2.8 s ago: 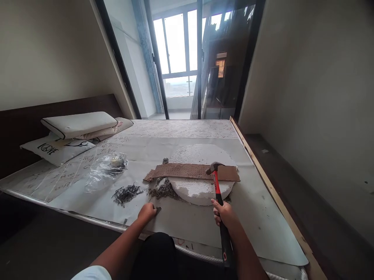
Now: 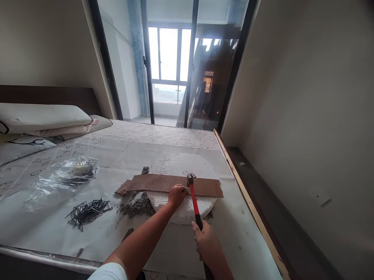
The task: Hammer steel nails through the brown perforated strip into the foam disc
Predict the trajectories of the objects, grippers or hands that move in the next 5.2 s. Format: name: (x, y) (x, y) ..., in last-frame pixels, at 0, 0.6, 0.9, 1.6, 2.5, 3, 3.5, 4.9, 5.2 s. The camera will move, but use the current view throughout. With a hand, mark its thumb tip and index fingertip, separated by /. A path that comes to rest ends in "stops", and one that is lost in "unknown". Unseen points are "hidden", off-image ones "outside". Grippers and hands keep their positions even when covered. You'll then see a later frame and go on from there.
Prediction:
red and black claw hammer: (198, 217) (199, 217) (205, 225) (208, 223) (212, 216) (211, 211) hidden (202, 220) (200, 219)
steel nail: hidden hidden hidden (131, 234) (188, 183) (189, 182) (190, 184) (188, 190) (188, 188)
left hand: (187, 190)/(188, 192) (174, 187)/(175, 186) (136, 217)/(139, 216) (126, 235)/(128, 236) (190, 184)/(188, 188) (191, 182)/(190, 186) (191, 183)/(192, 185) (189, 190)/(191, 191) (189, 190)/(191, 191)
right hand: (191, 221)/(194, 230) (192, 219)/(196, 230) (197, 224)/(203, 231) (201, 226)/(204, 225) (203, 220)/(206, 217) (205, 223)/(207, 218) unknown

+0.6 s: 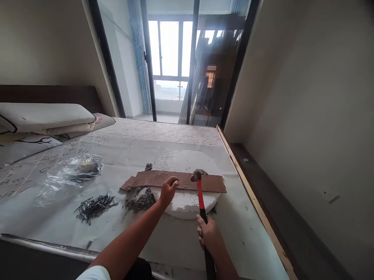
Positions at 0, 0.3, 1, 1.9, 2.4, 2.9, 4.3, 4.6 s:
red and black claw hammer: (203, 212) (209, 220) (211, 218) (215, 212) (215, 207) hidden (205, 215) (203, 215)
steel nail: hidden hidden (136, 228) (191, 180) (192, 179) (193, 180) (191, 186) (191, 184)
left hand: (177, 183)/(178, 183) (141, 212)/(143, 211) (131, 229)/(134, 230) (193, 180)/(191, 184) (194, 178)/(193, 182) (194, 179)/(195, 181) (192, 186)/(194, 188) (192, 186)/(194, 187)
right hand: (195, 214)/(200, 225) (200, 219)/(206, 226) (204, 221)/(207, 220) (207, 216)/(210, 213) (208, 218)/(210, 213) unknown

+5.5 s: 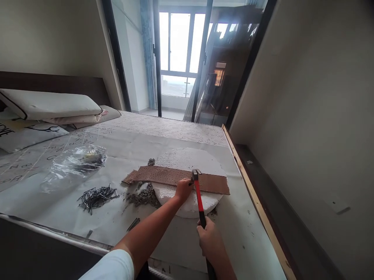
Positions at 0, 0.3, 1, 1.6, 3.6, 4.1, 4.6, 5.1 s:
red and black claw hammer: (202, 215) (203, 215) (206, 215) (205, 213) (194, 226) (202, 229) (215, 228) (224, 224)
steel nail: hidden hidden hidden hidden hidden hidden (134, 217) (141, 203)
left hand: (193, 184)/(195, 187) (193, 185)/(195, 186) (193, 186)/(196, 187) (184, 180)/(188, 180) outside (132, 216)/(131, 220) (130, 219)/(129, 222) (142, 208)/(143, 206)
right hand: (200, 228)/(198, 228) (201, 226)/(199, 226) (202, 226)/(201, 226) (200, 227)/(199, 228) (183, 238)/(182, 245) (191, 250)/(197, 254) (206, 256)/(209, 250) (216, 256)/(217, 249)

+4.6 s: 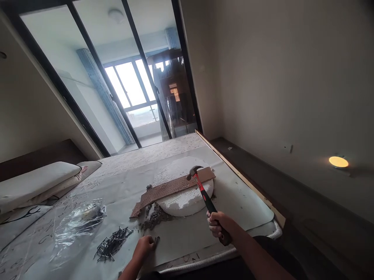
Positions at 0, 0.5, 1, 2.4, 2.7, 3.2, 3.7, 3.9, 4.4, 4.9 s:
red and black claw hammer: (208, 201) (211, 194) (210, 191) (205, 193) (208, 190) (205, 195) (204, 197) (205, 194) (205, 199) (214, 203)
steel nail: (155, 241) (155, 222) (188, 181) (191, 183) (191, 183) (191, 184) (192, 186) (192, 185) hidden hidden
left hand: (152, 244)/(153, 247) (158, 224)/(158, 224) (189, 179)/(189, 182) (192, 183)/(193, 185) (192, 183)/(193, 185) (193, 184)/(193, 186) (193, 185)/(193, 186) (193, 185)/(193, 186) (187, 185)/(190, 186) (161, 205)/(164, 204)
right hand: (209, 220)/(211, 217) (212, 214)/(214, 212) (215, 212)/(215, 211) (216, 218)/(215, 215) (215, 216)/(215, 214) (215, 220)/(214, 218) (215, 221)/(215, 220) (215, 221)/(214, 219) (217, 225)/(215, 223) (219, 224)/(221, 223)

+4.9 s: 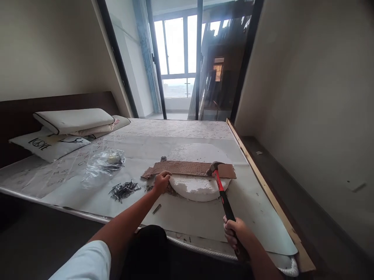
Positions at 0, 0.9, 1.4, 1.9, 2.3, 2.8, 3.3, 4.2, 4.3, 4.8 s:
red and black claw hammer: (225, 201) (234, 203) (228, 198) (236, 190) (228, 186) (221, 186) (218, 191) (231, 202) stops
steel nail: hidden (157, 205) (187, 178) (205, 166) (205, 167) (205, 169) (205, 170) hidden hidden hidden
left hand: (168, 177)/(171, 177) (155, 208)/(156, 208) (187, 179)/(187, 181) (206, 166)/(206, 168) (206, 167)/(206, 169) (205, 170)/(207, 172) (205, 172)/(206, 173) unknown
right hand: (223, 224)/(225, 223) (237, 218)/(239, 216) (226, 215)/(227, 213) (232, 212)/(233, 211) (230, 215)/(231, 214) (224, 217)/(225, 215) (223, 221)/(222, 220) (233, 224)/(233, 221) (236, 222)/(236, 221) (236, 222)/(236, 219)

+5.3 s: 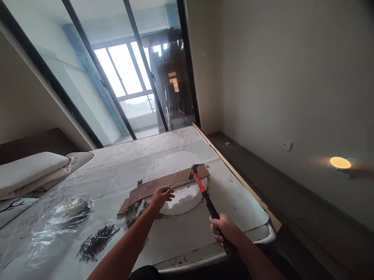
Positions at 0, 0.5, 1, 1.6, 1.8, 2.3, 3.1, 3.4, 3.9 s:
red and black claw hammer: (209, 203) (214, 191) (201, 192) (198, 196) (198, 198) (197, 201) (198, 202) (198, 205) (211, 204)
steel nail: (173, 191) (185, 178) (185, 180) (185, 182) (185, 181) (185, 182) hidden hidden hidden
left hand: (174, 189)/(173, 193) (186, 176)/(185, 181) (185, 179)/(186, 183) (185, 182)/(187, 185) (185, 182)/(187, 185) (185, 183)/(187, 186) (179, 183)/(181, 184) (179, 182)/(180, 185) (149, 215)/(149, 220)
right hand: (209, 224)/(213, 223) (216, 215)/(218, 214) (211, 220)/(210, 218) (208, 225)/(207, 223) (208, 227)/(207, 226) (206, 229)/(206, 228) (208, 230)/(206, 228) (208, 232)/(207, 230) (216, 224)/(216, 222)

